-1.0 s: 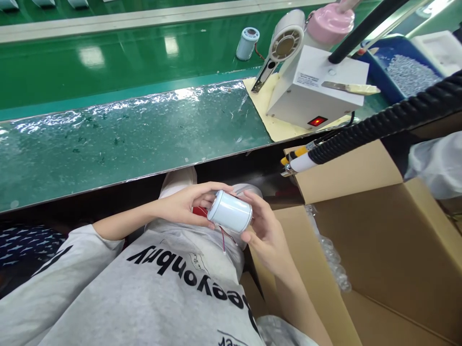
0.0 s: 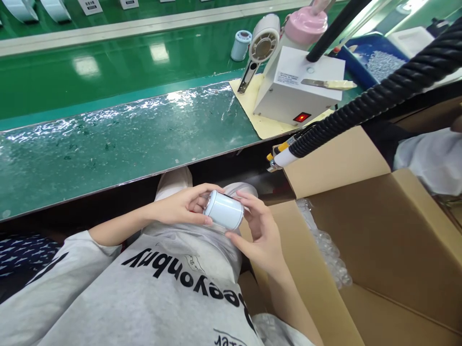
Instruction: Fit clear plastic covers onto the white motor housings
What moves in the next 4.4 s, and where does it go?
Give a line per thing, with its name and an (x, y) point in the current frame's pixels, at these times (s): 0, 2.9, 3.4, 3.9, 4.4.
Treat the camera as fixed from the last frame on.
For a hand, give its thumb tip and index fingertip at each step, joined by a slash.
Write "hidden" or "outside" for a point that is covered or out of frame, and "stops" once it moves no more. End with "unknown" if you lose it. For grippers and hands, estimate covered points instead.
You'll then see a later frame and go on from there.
bunch of clear plastic covers: hidden hidden (338, 237) (342, 237) (348, 233)
left hand: (215, 225)/(226, 196) (329, 250)/(331, 248) (340, 229)/(336, 232) (335, 240)/(342, 230) (344, 229)/(341, 232)

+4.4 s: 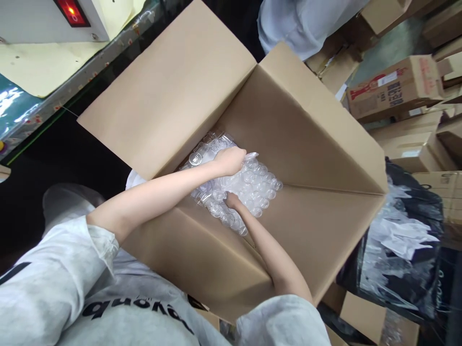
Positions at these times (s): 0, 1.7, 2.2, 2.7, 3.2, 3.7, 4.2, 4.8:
bunch of clear plastic covers: (242, 161) (241, 163) (240, 166) (241, 173) (246, 175) (243, 181) (240, 171) (226, 167)
left hand: (236, 161)/(239, 162) (236, 164)/(244, 164) (245, 161)/(245, 163) (244, 169)/(246, 167) (232, 174)/(241, 172) (252, 169)/(246, 179) (245, 168)/(241, 168) (229, 162)/(228, 161)
right hand: (217, 188)/(221, 187) (226, 199)/(227, 200) (248, 179)/(245, 181) (249, 179)/(251, 178) (257, 175)/(255, 177) (263, 174)/(262, 176) (233, 188)/(233, 191) (229, 188)/(230, 192)

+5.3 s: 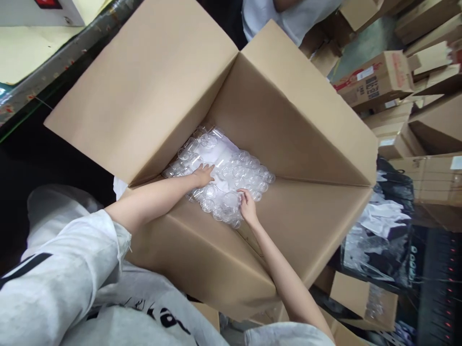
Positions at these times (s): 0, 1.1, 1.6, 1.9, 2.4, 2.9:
bunch of clear plastic covers: (213, 180) (223, 181) (221, 177) (221, 175) (220, 176) (224, 175)
left hand: (209, 187)/(213, 180) (215, 188)/(221, 178) (218, 177)/(219, 178) (210, 171)/(220, 171) (213, 182)/(218, 176) (225, 169)/(229, 173)
right hand: (236, 191)/(234, 193) (225, 191)/(230, 196) unknown

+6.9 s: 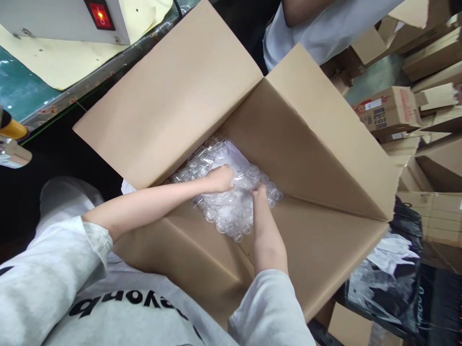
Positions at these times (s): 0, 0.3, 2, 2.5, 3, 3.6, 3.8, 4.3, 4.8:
bunch of clear plastic covers: (230, 185) (229, 187) (227, 187) (216, 191) (224, 184) (222, 183) (223, 185) (222, 186) (228, 180)
left hand: (230, 187)/(227, 182) (229, 191)/(225, 186) (221, 187)/(229, 178) (223, 192)/(220, 185) (227, 182)/(224, 176) (224, 184)/(222, 177) (224, 186)/(222, 180) (221, 186)/(224, 179) (231, 175)/(231, 177)
right hand: (254, 169)/(253, 171) (259, 170)/(258, 170) (230, 184)/(232, 189) (222, 165)/(224, 168) (228, 172)/(226, 173) (259, 186)/(261, 187) (255, 189)/(254, 190) (256, 176)/(256, 179) unknown

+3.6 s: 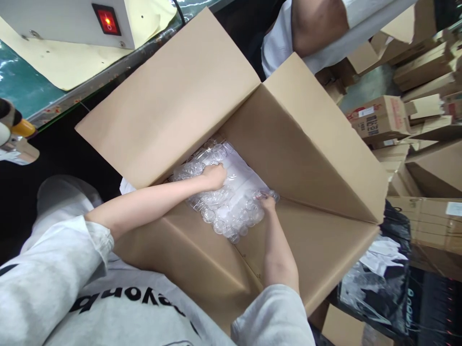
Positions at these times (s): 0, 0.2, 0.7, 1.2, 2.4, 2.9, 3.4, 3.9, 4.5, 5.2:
bunch of clear plastic covers: (220, 185) (221, 186) (221, 187) (227, 181) (227, 191) (229, 187) (225, 189) (225, 188) (225, 195) (221, 199)
left hand: (222, 186)/(221, 178) (223, 188)/(221, 181) (219, 188)/(222, 180) (229, 177)/(230, 179) (222, 194)/(232, 182) (228, 185)/(228, 184) (223, 188)/(223, 184) (221, 190)/(221, 187) (226, 193)/(226, 193) (230, 197)/(226, 195)
right hand: (257, 188)/(258, 189) (252, 191)/(252, 192) (253, 179)/(253, 181) unknown

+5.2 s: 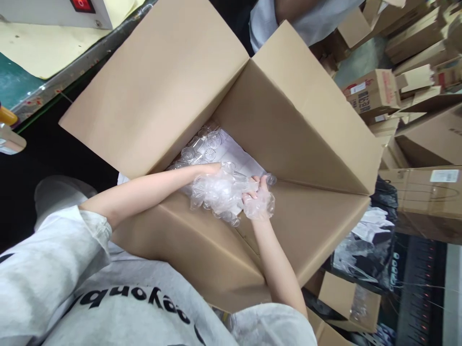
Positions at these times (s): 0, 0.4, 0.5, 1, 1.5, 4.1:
bunch of clear plastic covers: (218, 185) (206, 169) (208, 169) (218, 172) (216, 175) (216, 179)
left hand: (226, 183)/(223, 181) (218, 171)/(215, 166) unknown
right hand: (265, 174)/(251, 185) (220, 188)/(219, 192) (217, 197)/(217, 198) (215, 208)/(217, 208) (218, 203)/(219, 206) (227, 180)/(222, 181)

